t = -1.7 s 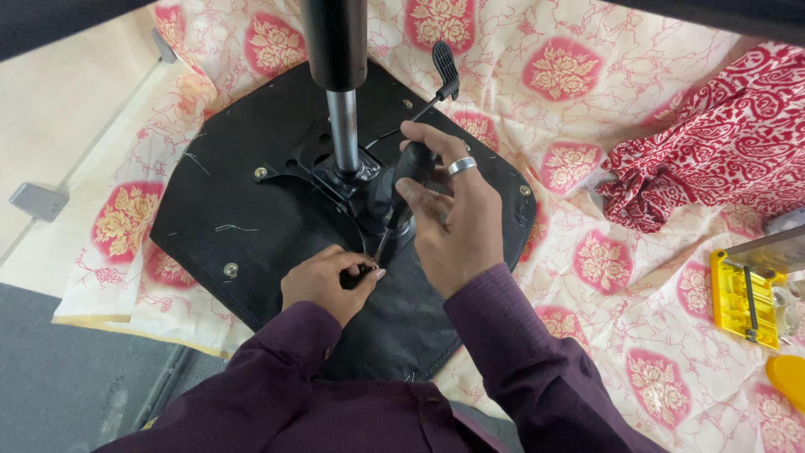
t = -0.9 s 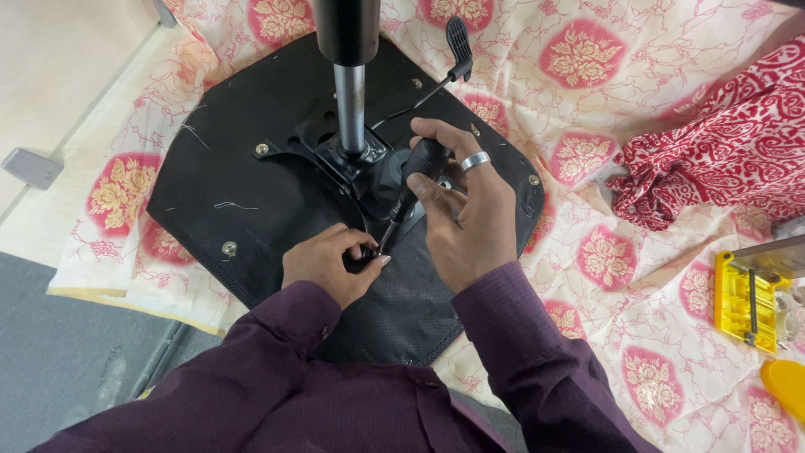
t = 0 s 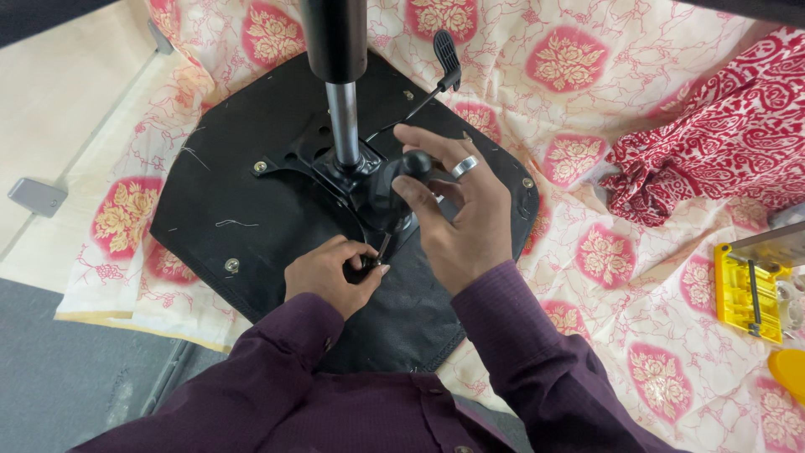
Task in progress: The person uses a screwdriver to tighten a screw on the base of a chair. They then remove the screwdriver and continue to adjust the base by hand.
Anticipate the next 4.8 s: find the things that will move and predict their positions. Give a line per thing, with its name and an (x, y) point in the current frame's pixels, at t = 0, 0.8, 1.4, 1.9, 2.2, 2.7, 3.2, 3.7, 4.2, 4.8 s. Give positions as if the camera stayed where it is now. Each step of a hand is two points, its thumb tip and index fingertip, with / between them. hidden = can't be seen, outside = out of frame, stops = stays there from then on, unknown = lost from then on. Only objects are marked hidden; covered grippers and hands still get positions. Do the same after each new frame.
black-handled screwdriver: (402, 199) (395, 205) (395, 201) (390, 205) (396, 206) (389, 209) (380, 204) (382, 209) (381, 199) (389, 201)
right hand: (398, 186)/(404, 136) (387, 189)/(389, 159) (408, 179)/(391, 140) (390, 187)/(382, 152) (380, 188)/(392, 159) (374, 201)/(384, 160) (353, 210)/(367, 177) (361, 202)/(371, 169) (361, 199)/(367, 163) (377, 190)/(387, 149)

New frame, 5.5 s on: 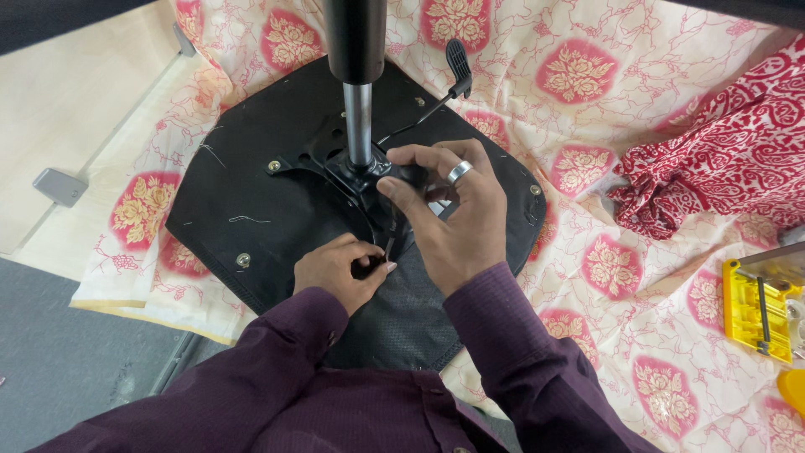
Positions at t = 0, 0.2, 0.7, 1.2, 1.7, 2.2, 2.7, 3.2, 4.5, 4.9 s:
right hand: (386, 189)/(395, 156) (401, 182)/(395, 142) (395, 182)/(392, 139) (404, 180)/(391, 158) (409, 180)/(405, 140) (402, 181)/(396, 144) (410, 179)/(414, 137) (404, 177)/(410, 136) (420, 177)/(415, 135) (409, 183)/(405, 136)

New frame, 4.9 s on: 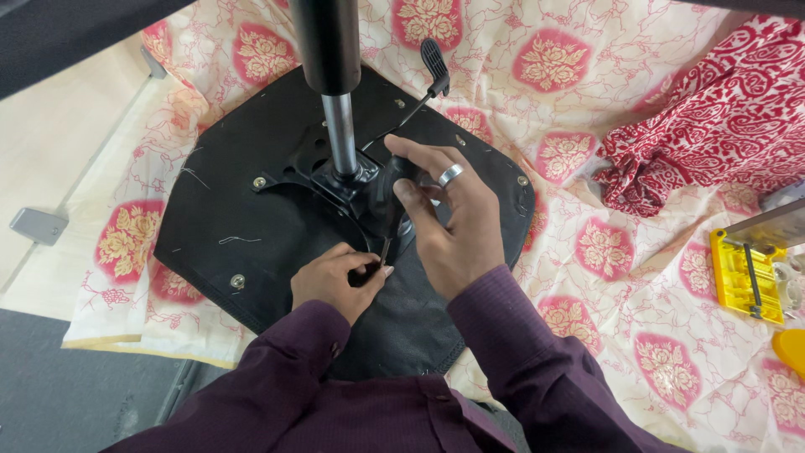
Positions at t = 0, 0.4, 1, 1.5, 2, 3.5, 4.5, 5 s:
right hand: (398, 187)/(389, 141) (387, 202)/(365, 157) (374, 214)/(369, 180) (376, 211)/(371, 181) (376, 211)/(358, 177) (388, 204)/(374, 169) stops

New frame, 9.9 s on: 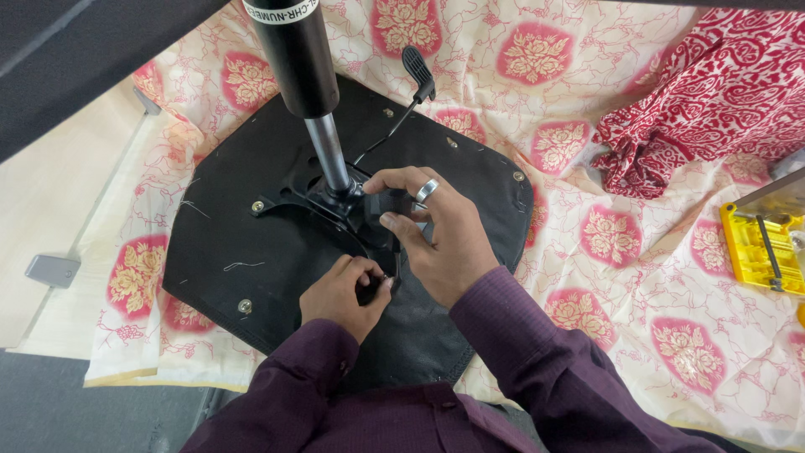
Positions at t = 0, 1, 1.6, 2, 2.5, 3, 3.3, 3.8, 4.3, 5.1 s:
black-handled screwdriver: (396, 214) (396, 214) (388, 217) (399, 214) (400, 214) (400, 211) (398, 210) (395, 215) (384, 237) (397, 225)
right hand: (385, 218)/(370, 187) (386, 220)/(370, 187) (378, 217)/(359, 185) (386, 218)/(373, 184) (391, 219)/(378, 186) (388, 216)/(375, 184) (386, 216)/(372, 181) (384, 221)/(368, 188) (381, 250)/(361, 209) (390, 232)/(378, 187)

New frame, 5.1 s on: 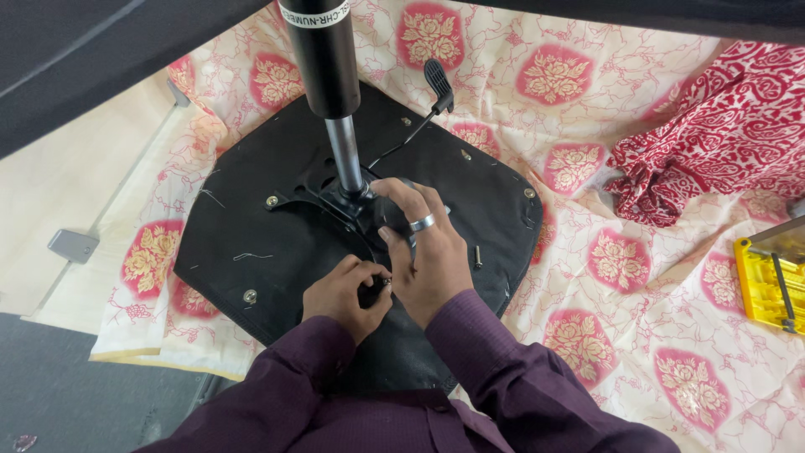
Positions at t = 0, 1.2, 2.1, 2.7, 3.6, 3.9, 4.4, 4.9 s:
black-handled screwdriver: (395, 224) (413, 216) (427, 212) (406, 219) (401, 220) (402, 221) (406, 224) (412, 223)
right hand: (387, 231)/(378, 186) (402, 218)/(408, 172) (413, 215)/(426, 171) (391, 218)/(399, 186) (388, 228)/(390, 183) (386, 229)/(390, 184) (391, 233)/(395, 189) (397, 230)/(404, 185)

